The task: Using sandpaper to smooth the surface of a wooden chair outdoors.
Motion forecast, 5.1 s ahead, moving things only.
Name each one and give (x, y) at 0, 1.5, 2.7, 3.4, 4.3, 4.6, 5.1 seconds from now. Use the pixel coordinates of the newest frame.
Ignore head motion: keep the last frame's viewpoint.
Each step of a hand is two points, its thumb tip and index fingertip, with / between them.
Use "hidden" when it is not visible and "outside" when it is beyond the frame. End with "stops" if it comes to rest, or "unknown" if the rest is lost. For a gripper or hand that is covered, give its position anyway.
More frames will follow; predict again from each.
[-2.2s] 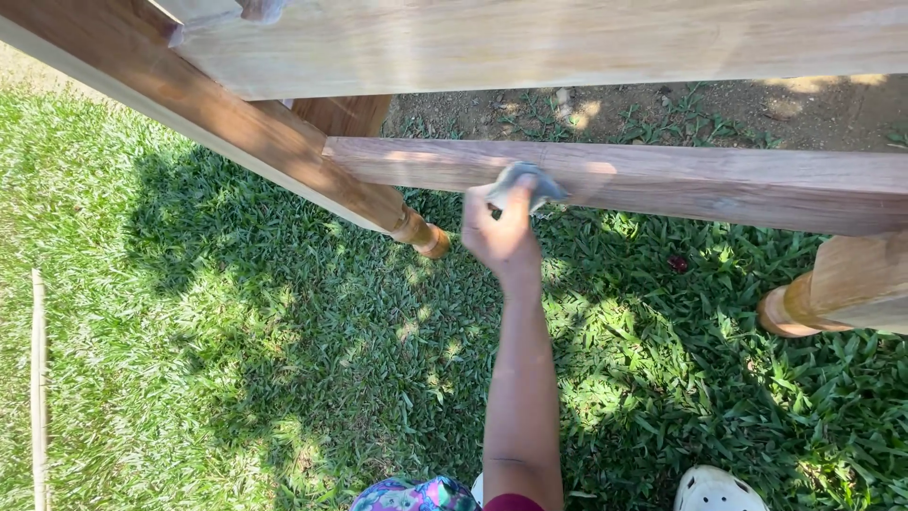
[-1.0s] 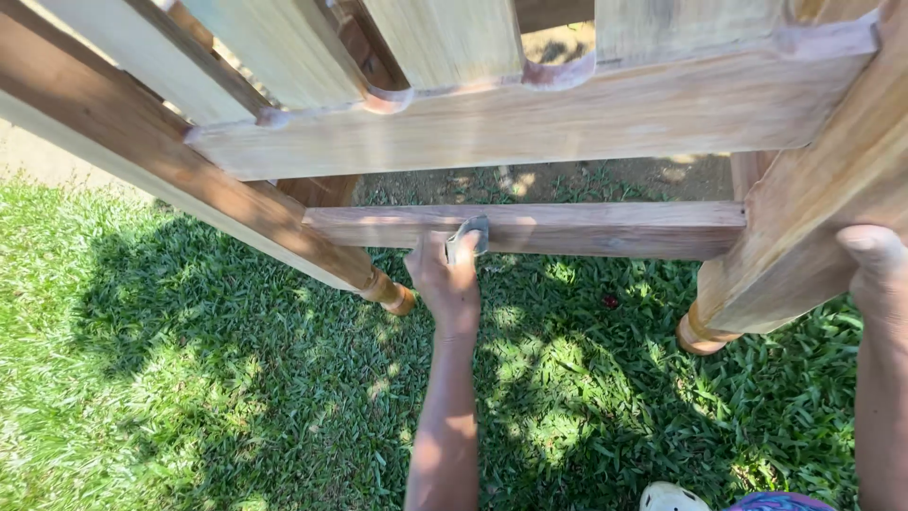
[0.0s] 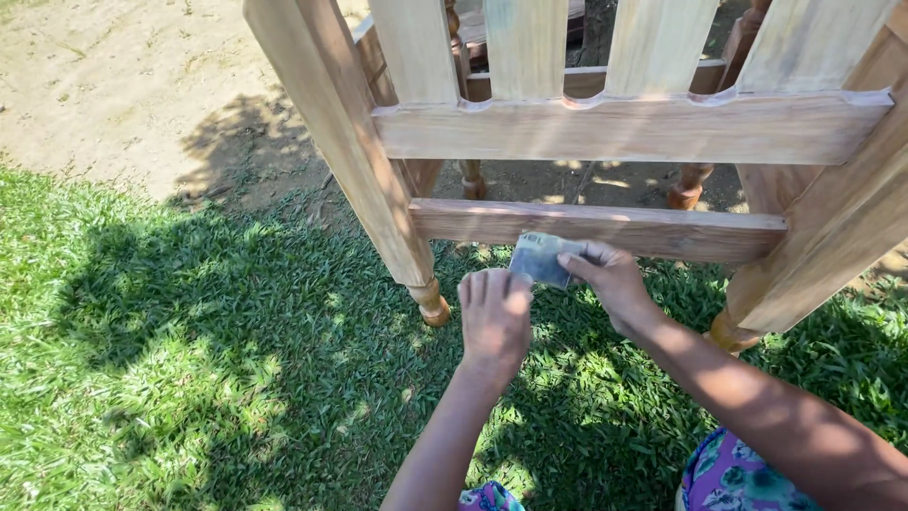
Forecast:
folded gray sandpaper: (543, 260) (647, 275) outside outside outside outside outside
left hand: (524, 288)/(525, 280) (650, 289)/(633, 241) outside outside outside outside outside
right hand: (563, 261)/(554, 258) (672, 266)/(667, 254) outside outside (894, 104)/(808, 136) outside/(828, 122) outside/(828, 123)

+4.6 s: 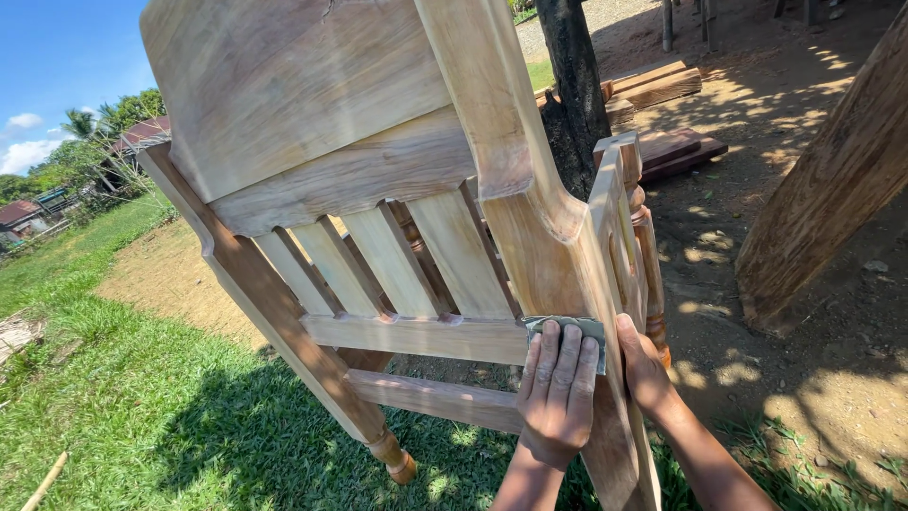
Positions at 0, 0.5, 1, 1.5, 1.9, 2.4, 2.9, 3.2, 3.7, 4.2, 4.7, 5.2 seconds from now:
folded gray sandpaper: (567, 339) (555, 309) (536, 285) (535, 270) (587, 346) (596, 389) (570, 320) (525, 255) (577, 385) (545, 357) (504, 279) (496, 210)
left hand: (581, 365)/(584, 335) (565, 327)/(568, 299) (546, 312)/(551, 279) (558, 307)/(563, 276) (598, 367)/(605, 349) (608, 404)/(613, 384) (586, 355)/(590, 322) (535, 288)/(544, 258) (588, 402)/(589, 378) (556, 387)/(553, 359) (519, 310)/(509, 292) (527, 241)/(498, 226)
right hand: (628, 318)/(585, 330) (625, 320)/(586, 330) (622, 322)/(585, 338) (625, 318)/(588, 321) (625, 324)/(584, 330) (625, 328)/(586, 331) (614, 332)/(578, 334) (608, 335)/(573, 344) (618, 333)/(578, 338) (660, 334)/(620, 327) (638, 343)/(612, 342) (682, 385)/(652, 383)

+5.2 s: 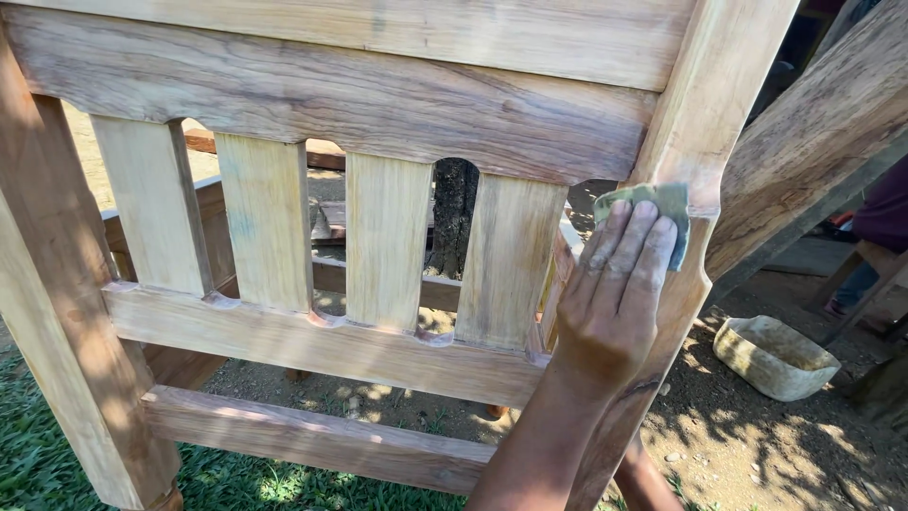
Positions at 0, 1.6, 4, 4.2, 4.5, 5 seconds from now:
folded gray sandpaper: (645, 219) (527, 507) (676, 342) (680, 339) (700, 360) (691, 342)
left hand: (665, 260)/(663, 236) (505, 508)/(513, 488) unknown
right hand: (608, 421)/(575, 418) outside/(631, 463) (669, 352)/(693, 318) (674, 343)/(692, 316) (695, 361)/(715, 333) (686, 352)/(706, 318)

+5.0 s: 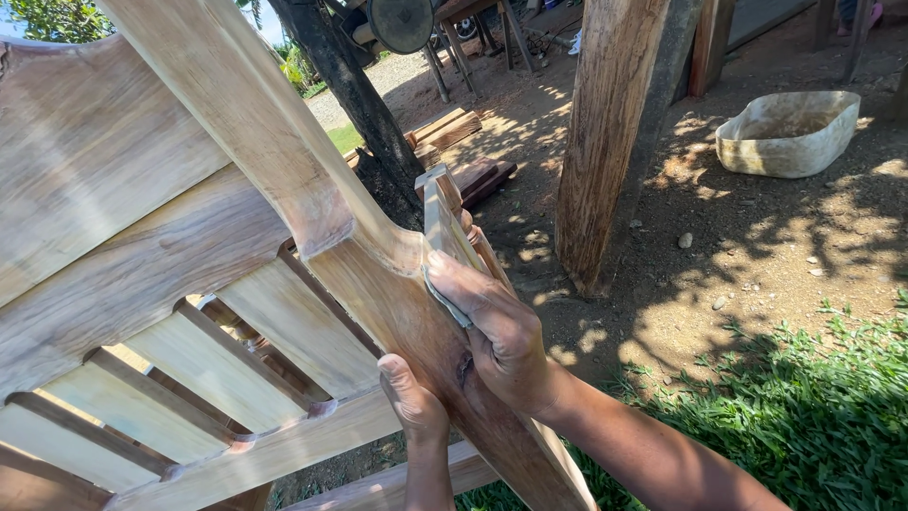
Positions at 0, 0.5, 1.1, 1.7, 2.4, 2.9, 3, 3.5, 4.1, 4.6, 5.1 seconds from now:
folded gray sandpaper: (447, 297) (464, 312) (457, 299) (449, 281) (447, 277) (477, 317) (508, 358) (483, 313) (513, 360) (519, 385) (465, 313)
left hand: (376, 358)/(399, 311) (408, 356)/(415, 312) (410, 356)/(410, 313) (410, 357)/(410, 315) (406, 360)/(410, 315) (408, 362)/(410, 316) stops
right hand: (461, 301)/(435, 273) (479, 320)/(455, 287) (469, 301)/(441, 271) (464, 290)/(437, 257) (455, 289)/(440, 241) (480, 323)/(459, 289) (514, 363)/(490, 330) (494, 324)/(469, 284) (522, 369)/(499, 337) (526, 391)/(507, 369) (493, 322)/(452, 282)

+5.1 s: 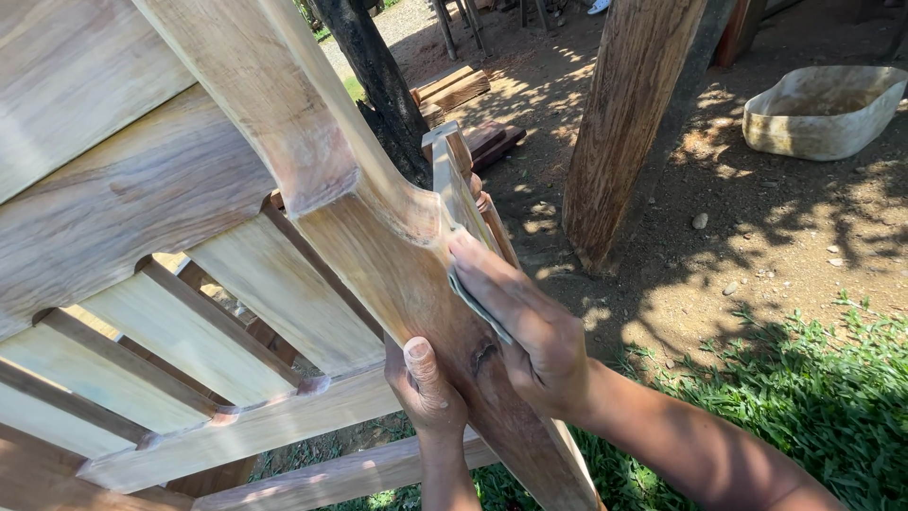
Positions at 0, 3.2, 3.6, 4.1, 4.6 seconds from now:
folded gray sandpaper: (475, 297) (549, 332) (532, 317) (520, 321) (530, 319)
right hand: (507, 308)/(463, 261) (562, 342)/(550, 323) (544, 321)/(543, 305) (530, 341)/(528, 310) (540, 337)/(535, 300)

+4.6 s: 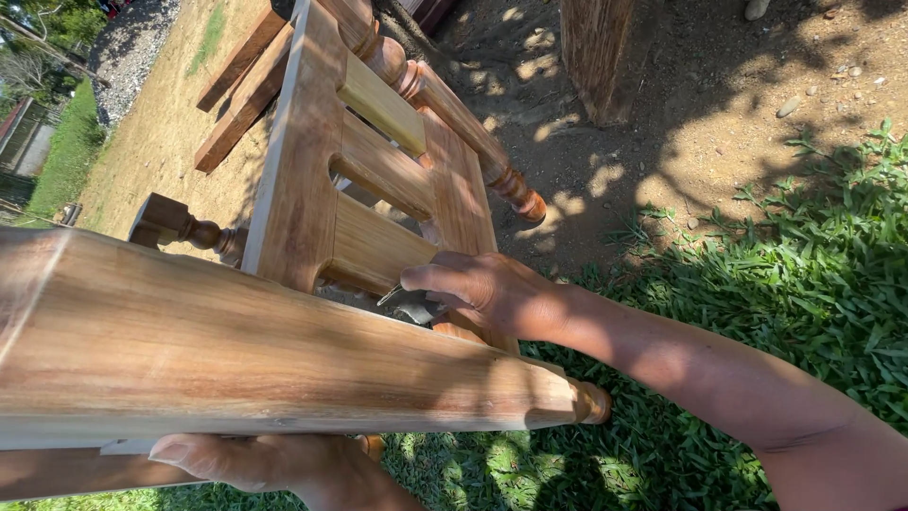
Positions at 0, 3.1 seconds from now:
folded gray sandpaper: (410, 302) (428, 309)
left hand: (187, 457)/(117, 409) (263, 351)/(217, 411)
right hand: (431, 317)/(408, 279) (456, 307)/(446, 297)

